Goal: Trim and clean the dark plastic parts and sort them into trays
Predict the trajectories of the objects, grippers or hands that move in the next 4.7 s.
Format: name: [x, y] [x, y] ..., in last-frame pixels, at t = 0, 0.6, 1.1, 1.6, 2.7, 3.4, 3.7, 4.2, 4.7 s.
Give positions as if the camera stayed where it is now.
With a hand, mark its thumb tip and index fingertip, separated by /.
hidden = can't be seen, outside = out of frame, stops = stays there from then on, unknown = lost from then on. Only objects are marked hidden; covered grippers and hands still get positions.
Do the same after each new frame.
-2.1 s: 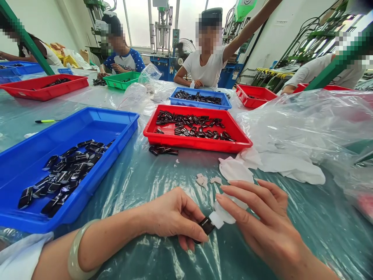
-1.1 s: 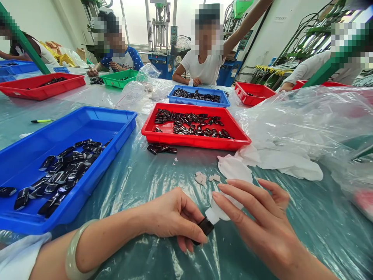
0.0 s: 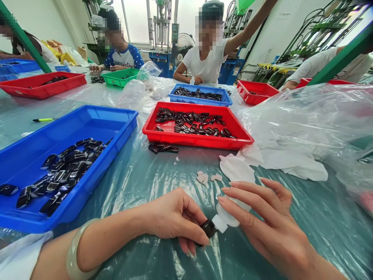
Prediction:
translucent white squeeze bottle: [228, 213] [228, 212] [229, 211] [274, 169] [276, 179] stops
small black plastic part: [207, 229] [207, 229] [208, 229] [205, 211] [201, 211] stops
tiny pale plastic piece: hidden hidden hidden [219, 177] [219, 177] [207, 198] [203, 206] stops
left hand: [212, 245]/[211, 242] [214, 246]/[212, 241] [215, 244]/[212, 241] [214, 226]/[211, 220] [204, 221]/[207, 218] [203, 219]/[208, 220] [203, 219]/[212, 220] [203, 219]/[211, 220] [202, 219]/[209, 223]
right hand: [239, 208]/[221, 205] [239, 205]/[222, 204] [237, 203]/[220, 203] [261, 172]/[266, 176] [276, 167]/[293, 151] [214, 197]/[211, 202] [210, 206]/[205, 212] [214, 208]/[201, 210] [213, 210]/[200, 213]

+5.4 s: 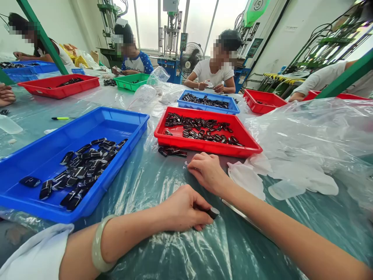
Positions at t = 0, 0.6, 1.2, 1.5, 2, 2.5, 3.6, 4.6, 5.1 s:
small black plastic part: [212, 213] [213, 213] [212, 214] [211, 214] [211, 214] [211, 213] [214, 218] [211, 217] [163, 160]
left hand: [213, 223]/[210, 227] [214, 223]/[211, 225] [214, 223]/[219, 224] [214, 223]/[219, 224] [212, 222]/[217, 225] [214, 221]/[218, 225] [225, 203]/[209, 221] [225, 208]/[217, 221] [170, 165]/[168, 173]
right hand: [190, 168]/[189, 170] [211, 186]/[211, 193] [221, 212]/[218, 217] [221, 215]/[216, 215] [222, 214]/[214, 214] [221, 214]/[213, 213] [214, 228]/[211, 201] [214, 218]/[210, 203] [214, 223]/[210, 197]

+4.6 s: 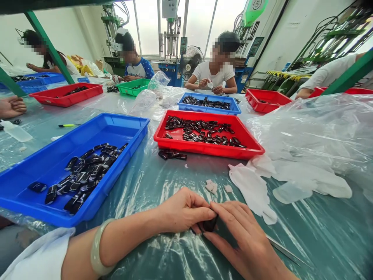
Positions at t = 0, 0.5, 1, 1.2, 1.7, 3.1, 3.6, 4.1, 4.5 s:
translucent white squeeze bottle: [292, 192] [292, 192] [292, 192] [292, 192] [292, 192] [292, 192] [290, 189] [240, 198] [238, 205]
small black plastic part: [209, 222] [159, 164] hidden hidden hidden hidden hidden hidden hidden
small black plastic part: hidden hidden hidden hidden hidden [209, 210] [215, 213] [216, 215] [217, 221]
left hand: [223, 212]/[216, 226] [166, 169]/[165, 177] [118, 158]/[119, 161] [139, 160]/[137, 162] [169, 163]/[165, 159] [220, 204]/[212, 207] [226, 216]/[217, 211] [227, 230]/[222, 225] [225, 235]/[222, 233]
right hand: [213, 223]/[208, 207] [213, 228]/[208, 201] [214, 229]/[202, 216] [216, 230]/[203, 218] [220, 231]/[205, 223] [255, 208]/[257, 184] [279, 190]/[279, 181] [255, 196]/[232, 183] [251, 198]/[229, 193]

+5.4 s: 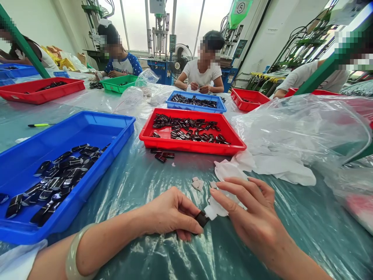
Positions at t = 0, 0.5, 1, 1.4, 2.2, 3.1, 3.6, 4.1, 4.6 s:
translucent white squeeze bottle: [221, 205] [222, 207] [221, 207] [220, 206] [220, 207] [225, 203] [272, 183] [268, 186] [268, 186]
left hand: [207, 233]/[206, 230] [207, 235]/[206, 231] [206, 235]/[204, 235] [206, 236]/[205, 235] [206, 238]/[206, 237] [205, 238]/[209, 230] [203, 236]/[207, 226] [202, 224]/[205, 222] [202, 226]/[204, 222]
right hand: [230, 197]/[212, 195] [229, 201]/[212, 199] [228, 205]/[212, 200] [227, 203]/[210, 199] [229, 198]/[212, 199] [236, 196]/[219, 190] [257, 184]/[260, 178] [255, 196]/[252, 189] [214, 187]/[209, 190]

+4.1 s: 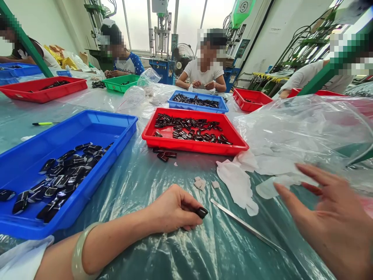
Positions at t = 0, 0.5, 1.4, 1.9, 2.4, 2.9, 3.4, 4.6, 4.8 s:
small black plastic part: [201, 212] [201, 214] [202, 216] stops
tiny pale plastic piece: [215, 184] hidden hidden [212, 201] [208, 216] [204, 216] stops
left hand: [205, 223]/[207, 221] [205, 225]/[207, 221] [212, 202]/[204, 222] [210, 227]/[211, 221] [207, 230]/[213, 225] [206, 229]/[216, 223] [204, 228]/[214, 230] stops
right hand: [258, 196]/[255, 190] [216, 187]/[211, 189] [223, 190]/[215, 191] [221, 207]/[213, 207] [218, 219]/[209, 221] [218, 224]/[205, 224] stops

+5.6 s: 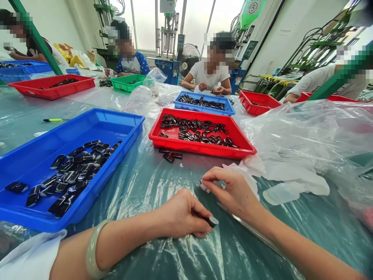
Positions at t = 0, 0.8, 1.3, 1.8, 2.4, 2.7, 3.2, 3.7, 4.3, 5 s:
tiny pale plastic piece: [214, 220] [215, 220] [215, 220] [214, 221] [213, 221] [213, 221] [213, 222] [213, 212] stops
left hand: [213, 232]/[215, 233] [213, 231]/[216, 227] [214, 231]/[217, 228] [215, 232]/[218, 232] [214, 230]/[218, 231] [214, 231]/[220, 232] [214, 232]/[218, 235] [221, 222]/[215, 228] [219, 209]/[213, 222] [220, 224]/[217, 231]
right hand: [206, 179]/[204, 184] [182, 170]/[185, 168] [213, 204]/[225, 218] [213, 217]/[224, 225] [211, 219]/[215, 223] [210, 223]/[215, 225] [210, 220]/[215, 222] [219, 206]/[212, 207] [212, 241]/[206, 203] [209, 235]/[210, 202]

